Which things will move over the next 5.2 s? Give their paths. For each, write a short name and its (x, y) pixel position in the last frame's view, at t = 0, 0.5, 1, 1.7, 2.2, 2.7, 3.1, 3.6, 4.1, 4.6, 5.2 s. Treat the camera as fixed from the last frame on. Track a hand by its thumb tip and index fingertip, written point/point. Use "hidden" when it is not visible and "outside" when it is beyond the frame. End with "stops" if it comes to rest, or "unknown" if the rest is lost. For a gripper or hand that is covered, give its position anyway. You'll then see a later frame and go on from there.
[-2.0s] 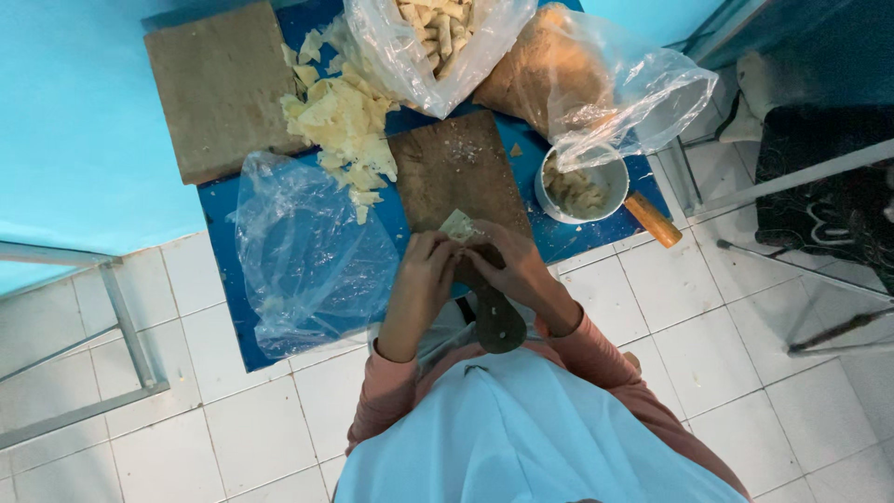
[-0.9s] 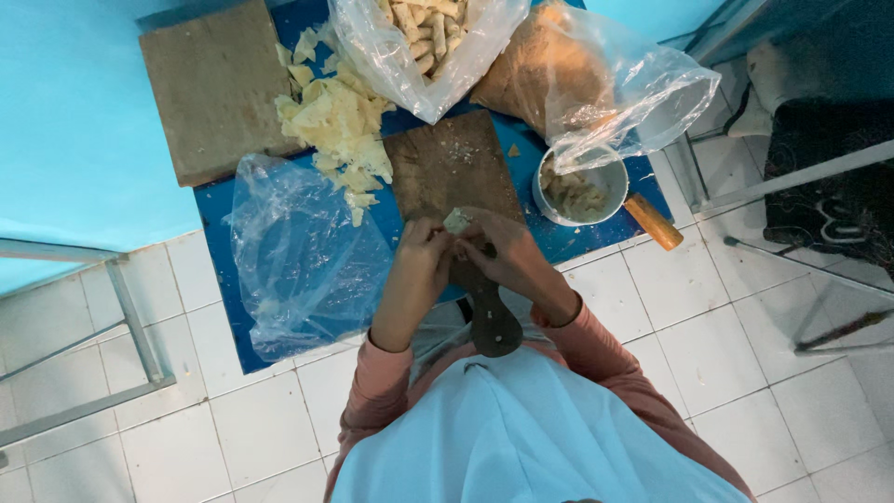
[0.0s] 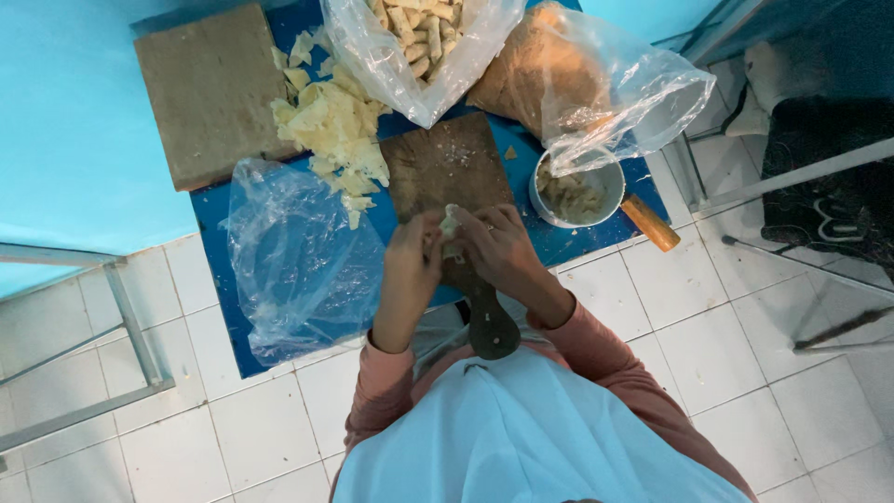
thin pale pastry wrapper: (448, 224) (470, 202) (461, 219) (465, 223) (579, 36) hidden hidden hidden hidden hidden hidden
white plastic spoon: hidden hidden hidden hidden hidden hidden hidden hidden (671, 114) (505, 212) (491, 219)
left hand: (440, 238)/(437, 217) (438, 239)/(425, 212) (466, 237)/(447, 204) (463, 241)/(453, 213) (435, 243)/(420, 223) (440, 244)/(433, 231) (441, 234)/(429, 223) (447, 236)/(442, 218) (442, 230)/(439, 217) (440, 238)/(437, 226) (448, 230)/(437, 224)
right hand: (461, 243)/(454, 207) (479, 209)/(489, 164) (477, 238)/(481, 181) (486, 232)/(498, 174) (576, 54)/(603, 25) (612, 113)/(616, 93) (607, 82)/(637, 55) (628, 78)/(644, 59) (707, 111)/(733, 107) (542, 202)/(555, 193) (523, 212)/(532, 205)

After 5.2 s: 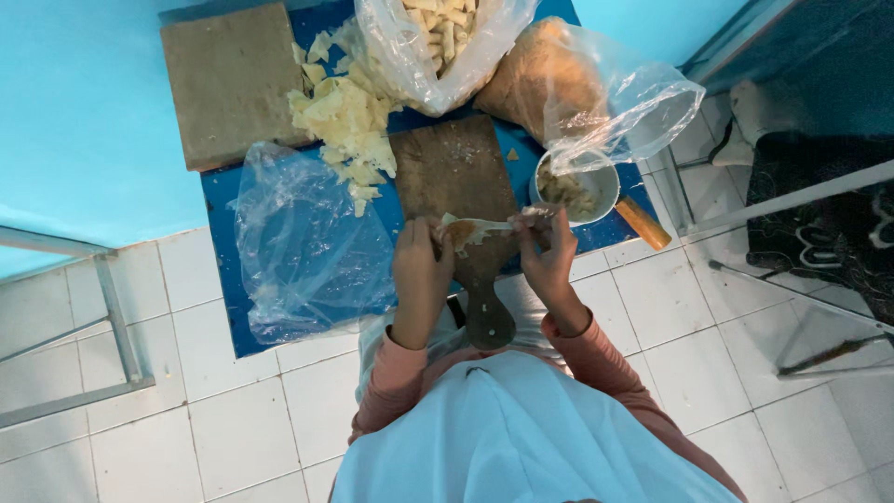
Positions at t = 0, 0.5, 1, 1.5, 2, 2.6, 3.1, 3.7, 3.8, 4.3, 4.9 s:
thin pale pastry wrapper: (458, 232) (457, 233) (462, 231) (458, 231) (453, 227) (451, 221) (450, 222) (448, 221) (448, 221) (447, 213) (443, 213)
white plastic spoon: (489, 226) (635, 180) hidden hidden hidden hidden hidden hidden hidden hidden hidden
left hand: (447, 234)/(437, 228) (437, 242)/(432, 233) (447, 242)/(442, 235) (453, 250)/(454, 238) (456, 251)/(455, 239) (451, 247)/(450, 237) (442, 241)/(445, 230) (440, 235)/(445, 225) (439, 231)/(445, 223) (439, 226)/(439, 220) (438, 219)/(437, 210)
right hand: (520, 221)/(529, 214) (677, 185)/(699, 183) (525, 223)/(536, 203) (479, 238)/(482, 211) (475, 251)/(470, 217) (468, 248)/(462, 214) (461, 236)/(453, 205) (457, 236)/(451, 199) (462, 232)/(452, 194) (453, 235)/(448, 206) (453, 225)/(445, 194)

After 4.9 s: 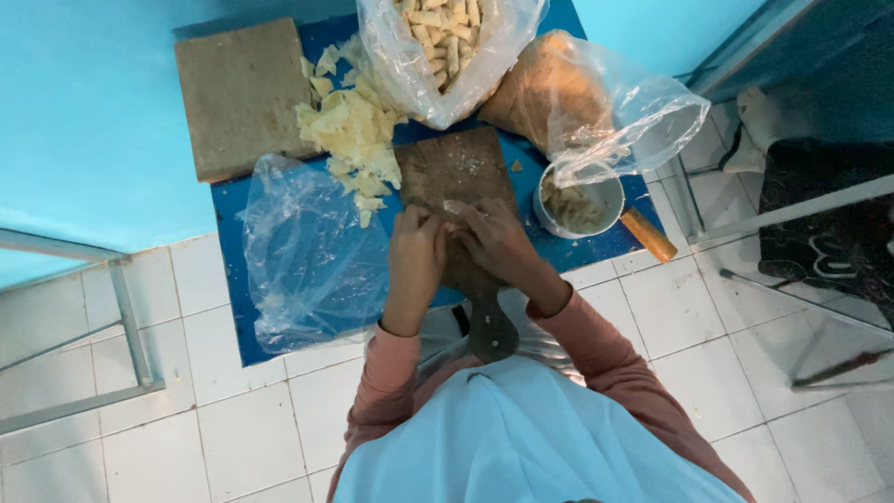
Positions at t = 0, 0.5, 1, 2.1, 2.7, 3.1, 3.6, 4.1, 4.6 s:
thin pale pastry wrapper: (448, 224) (571, 21) hidden hidden hidden hidden hidden hidden hidden
thin pale pastry wrapper: hidden hidden hidden (560, 23) (475, 240) (474, 248) (481, 254) stops
left hand: (444, 227)/(443, 219) (433, 251)/(424, 233) (421, 264)/(414, 247) (437, 265)/(435, 251) (461, 259)/(456, 241) (469, 275)/(467, 268) (481, 277)/(468, 257) (473, 282)/(456, 250) (475, 285)/(463, 256)
right hand: (459, 234)/(451, 203) (576, 41)/(590, 10) (453, 17)/outside (569, 64)/(579, 2) (488, 234)/(483, 194) (575, 246)/(597, 214) (571, 248)/(577, 234) (573, 248)/(584, 225) (559, 254)/(568, 220)

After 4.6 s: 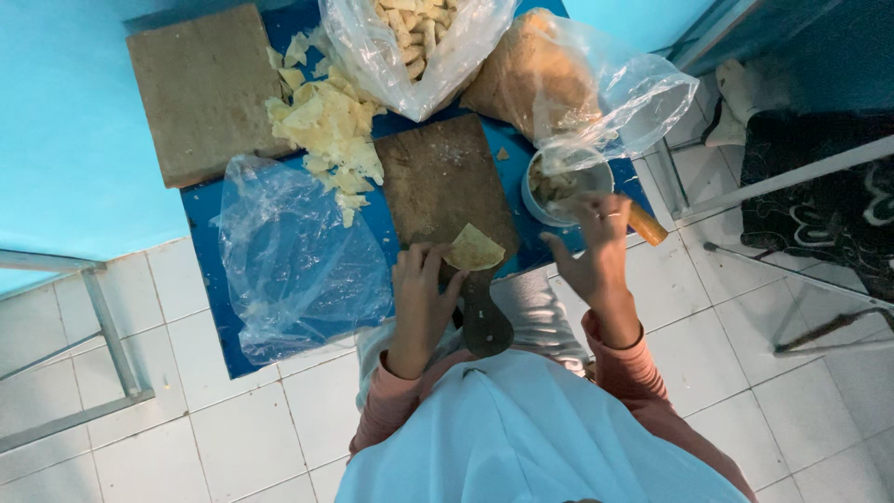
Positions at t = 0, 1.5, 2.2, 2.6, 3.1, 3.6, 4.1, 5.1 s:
white plastic spoon: hidden hidden hidden hidden (572, 211) (484, 259) (662, 161) hidden
left hand: (465, 275)/(450, 247) (459, 272)/(444, 249) (454, 257)/(446, 245) (447, 259)/(441, 248) (441, 256)/(438, 245) (440, 255)/(436, 245) (445, 258)/(436, 244) (457, 267)/(458, 255)
right hand: (547, 239)/(555, 205) (621, 172)/(629, 159) (598, 116)/(605, 95) (625, 114)/(648, 97) (613, 212)/(633, 205) (513, 286)/(517, 281) (679, 174)/(734, 165) (477, 254)/(496, 230)

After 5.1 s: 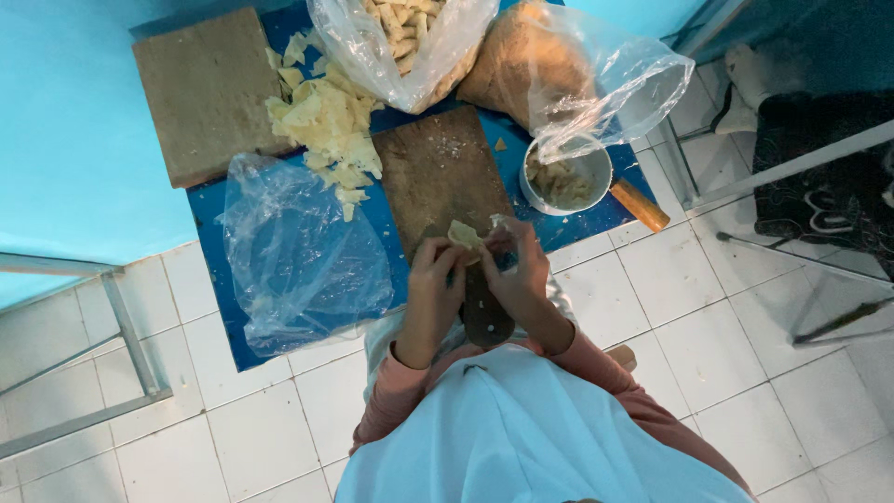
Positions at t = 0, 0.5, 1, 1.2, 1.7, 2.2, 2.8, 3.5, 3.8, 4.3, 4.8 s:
thin pale pastry wrapper: (465, 236) (465, 236) (462, 234) (461, 232) (459, 237) (457, 231) (457, 231) (446, 220) (453, 219) (474, 88) hidden
left hand: (461, 261)/(462, 250) (462, 264)/(464, 252) (463, 258)/(463, 250) (457, 249)/(459, 241) (458, 249)/(457, 242) (450, 245)/(455, 231) (447, 248)/(454, 238) (443, 227)/(444, 212) (452, 230)/(450, 208) (442, 233)/(418, 200) (455, 238)/(443, 209)
right hand: (481, 249)/(500, 224) (486, 266)/(483, 240) (477, 257)/(479, 236) (476, 248)/(477, 208) (469, 256)/(464, 225) (469, 237)/(457, 195) (471, 247)/(463, 215) (461, 225)/(455, 179) (466, 219)/(470, 161) (462, 99)/(505, 34) outside

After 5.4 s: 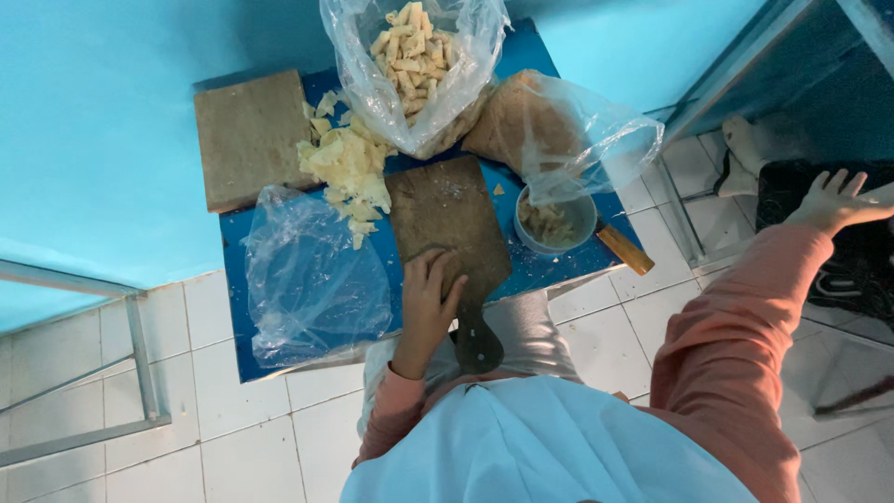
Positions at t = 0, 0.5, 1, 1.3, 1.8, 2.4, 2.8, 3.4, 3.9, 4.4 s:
stack of yellow pastry wrappers: hidden hidden (884, 197) (499, 244) (431, 253) (432, 268) (422, 264) (437, 264) stops
thin pale pastry wrapper: hidden hidden hidden hidden hidden (460, 234) (453, 215) stops
thin pale pastry wrapper: hidden hidden hidden hidden hidden hidden hidden hidden (492, 204) (457, 225)
left hand: (464, 279)/(451, 252) (464, 281)/(452, 255) (454, 273)/(446, 252) (449, 262)/(459, 236) (415, 265)/(423, 243) (426, 274)/(419, 245) (409, 275)/(405, 245) (433, 279)/(424, 241) (428, 278)/(417, 243) (427, 278)/(416, 242)

